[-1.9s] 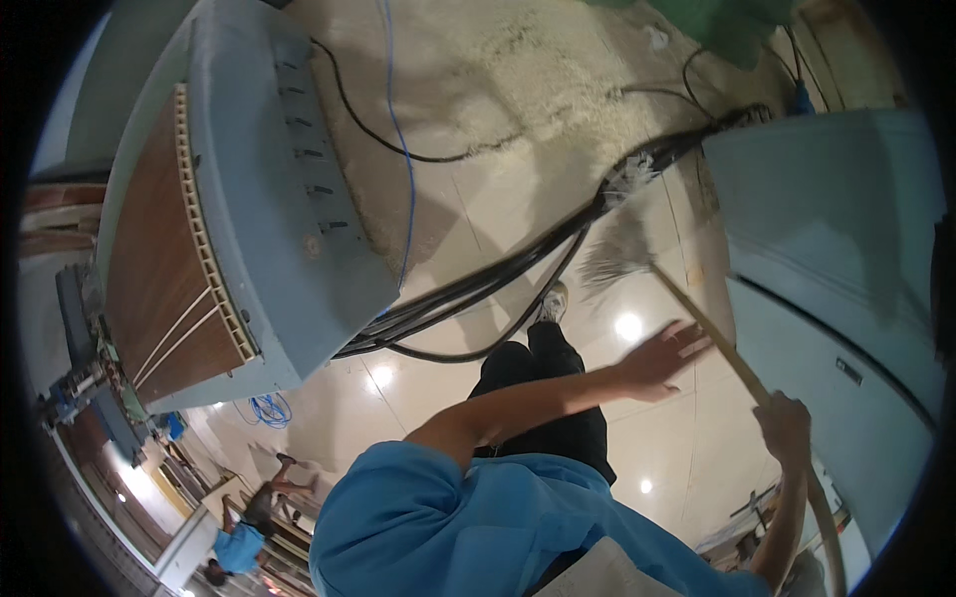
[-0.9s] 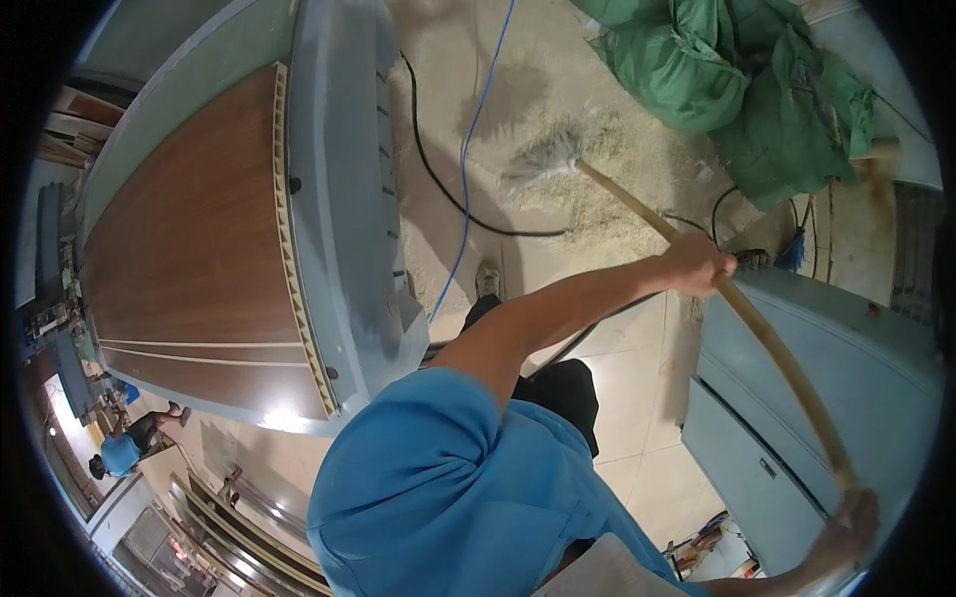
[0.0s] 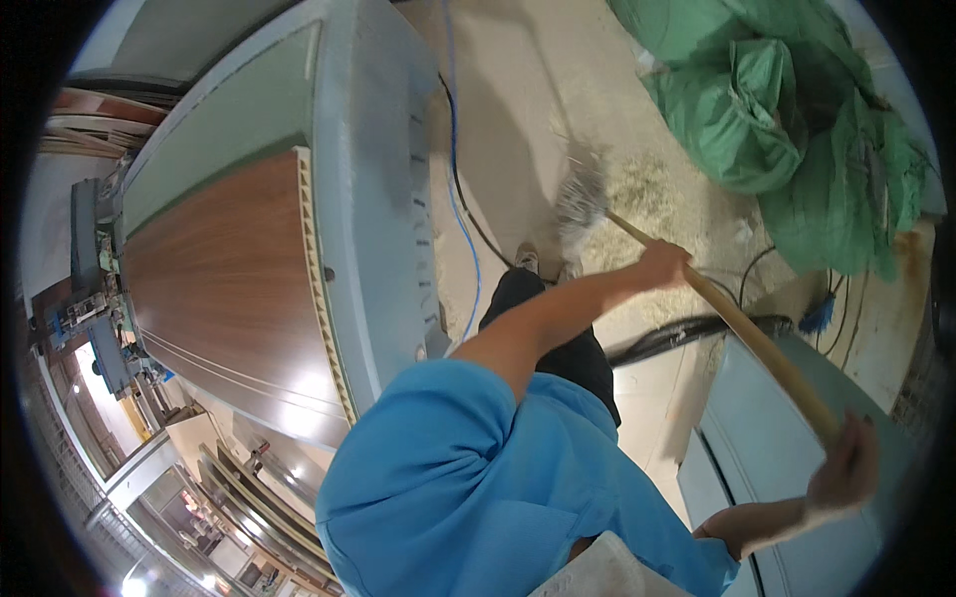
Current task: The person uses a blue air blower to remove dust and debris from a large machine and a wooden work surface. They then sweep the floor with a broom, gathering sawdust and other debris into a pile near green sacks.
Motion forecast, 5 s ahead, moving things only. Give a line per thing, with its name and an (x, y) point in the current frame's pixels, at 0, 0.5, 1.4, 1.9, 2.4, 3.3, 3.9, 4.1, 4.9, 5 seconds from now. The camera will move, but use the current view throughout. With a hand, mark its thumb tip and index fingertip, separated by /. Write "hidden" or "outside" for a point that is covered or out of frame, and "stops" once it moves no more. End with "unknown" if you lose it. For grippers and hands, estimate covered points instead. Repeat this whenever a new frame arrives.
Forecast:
broom with bamboo handle and white bristles: (690, 276) (584, 65) outside outside outside outside outside outside (707, 90) (720, 124)
left hand: (683, 281)/(679, 269) (594, 98)/(588, 95) outside outside outside outside outside (528, 9)/(528, 9) (661, 144)/(663, 148) (669, 174)/(670, 178)
right hand: (850, 435)/(850, 431) (774, 103)/(768, 111) unknown

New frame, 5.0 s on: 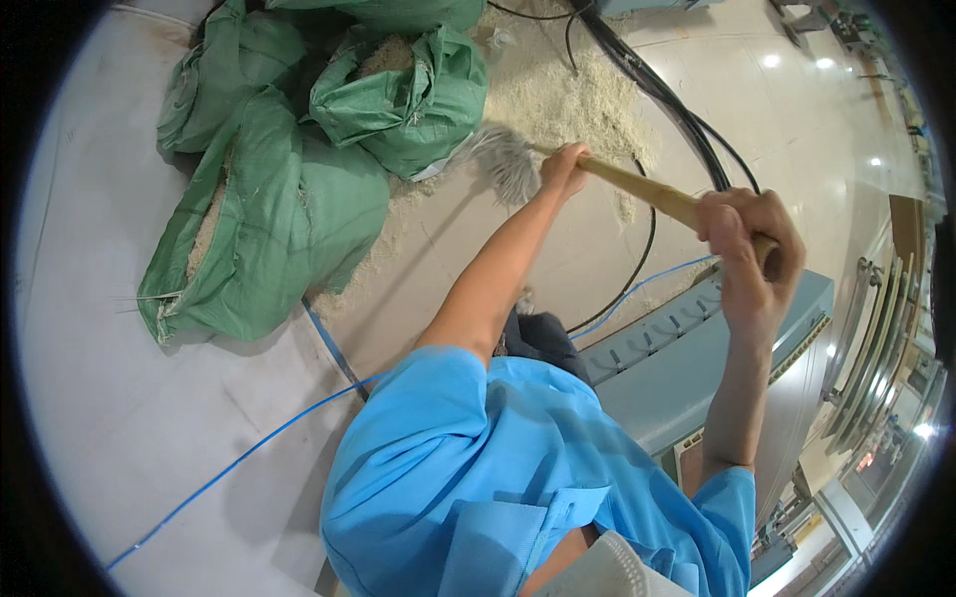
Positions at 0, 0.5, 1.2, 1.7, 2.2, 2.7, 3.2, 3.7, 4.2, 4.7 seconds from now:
broom with bamboo handle and white bristles: (590, 163) (643, 78) outside outside outside (732, 49) (770, 110) (751, 171) (647, 181) (623, 184)
left hand: (587, 166)/(590, 164) (619, 104)/(625, 99) (648, 27)/(652, 18) outside outside (718, 99)/(717, 89) (743, 154)/(743, 140) (755, 246)/(761, 240) (655, 375)/(660, 377) (554, 54)/(542, 50)
right hand: (732, 232)/(738, 249) (814, 145)/(809, 139) unknown

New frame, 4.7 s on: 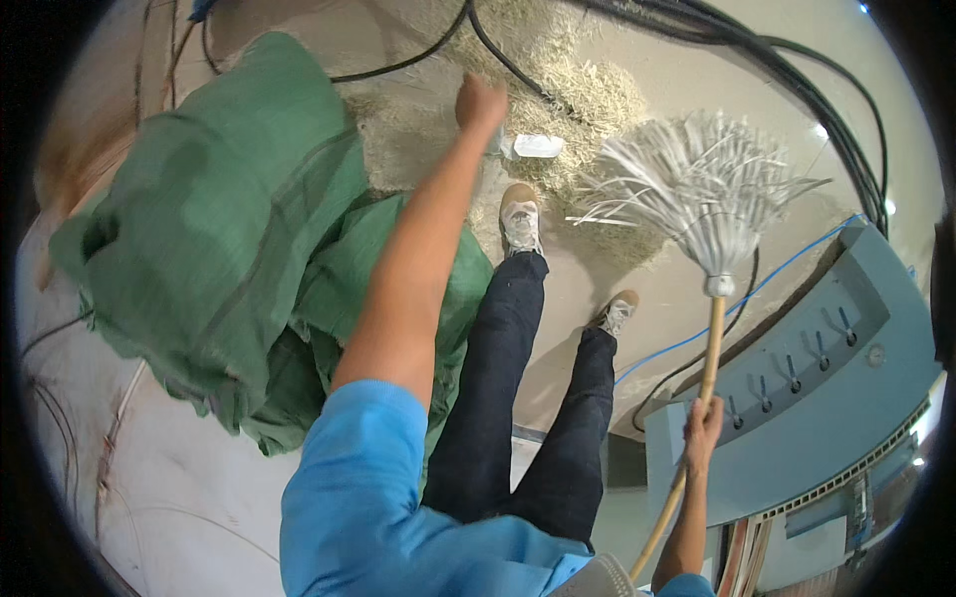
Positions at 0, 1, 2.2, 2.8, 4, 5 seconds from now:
broom with bamboo handle and white bristles: (713, 351) (604, 132) (708, 279) (701, 445) (714, 400) (724, 392)
black power cable: (550, 99) (522, 180) (588, 238) (709, 149) (703, 160) (703, 160)
gray dustpan: (162, 371) (162, 371) (162, 371) (162, 371) (162, 371) (264, 456)
left hand: (507, 88)/(483, 87) (479, 121)/(492, 130) (585, 230)/(588, 231) (717, 150)/(712, 150) (439, 465)/(435, 457) (315, 500)/(316, 491)
right hand: (701, 402)/(697, 400) (568, 116)/(580, 119) (708, 274)/(701, 298) (685, 477)/(667, 479) (713, 412)/(708, 417) (718, 390)/(728, 376)

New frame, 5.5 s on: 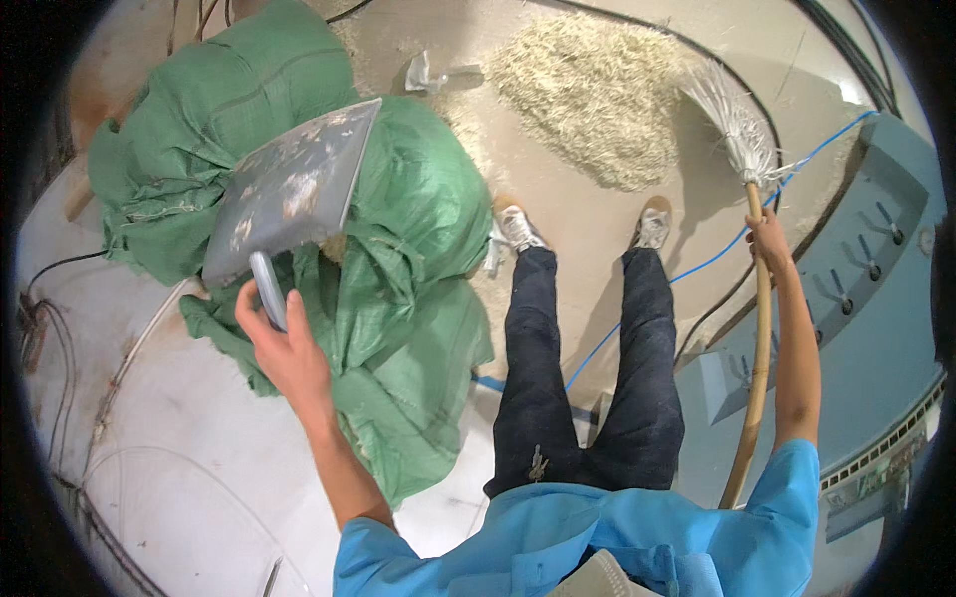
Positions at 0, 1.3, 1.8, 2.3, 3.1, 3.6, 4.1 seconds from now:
broom with bamboo handle and white bristles: (762, 246) (772, 233) (757, 232) (746, 237) (699, 238) (768, 286) (830, 296)
gray dustpan: (291, 191) (394, 48) (437, 59) (442, 58) (597, 114) (538, 177) (432, 276)
crumpled white paper scrap: (438, 75) (438, 75) (482, 86) (500, 99) (607, 148) (601, 199) (507, 247)
pile of sawdust and wood shavings: (595, 97) (595, 97) (595, 97) (595, 97) (617, 105) (577, 139) (428, 218)
left hand: (289, 296)/(260, 289) (335, 44)/(328, 51) (380, 35)/(373, 39) (383, 59)/(376, 65) (578, 143)/(577, 144) (544, 228)/(548, 226) (488, 324)/(500, 315)
right hand: (748, 216)/(753, 212) (762, 218)/(772, 205) (750, 215)/(758, 198) (738, 220)/(749, 202) (693, 230)/(707, 208) (754, 286)/(768, 249) (821, 299)/(826, 254)

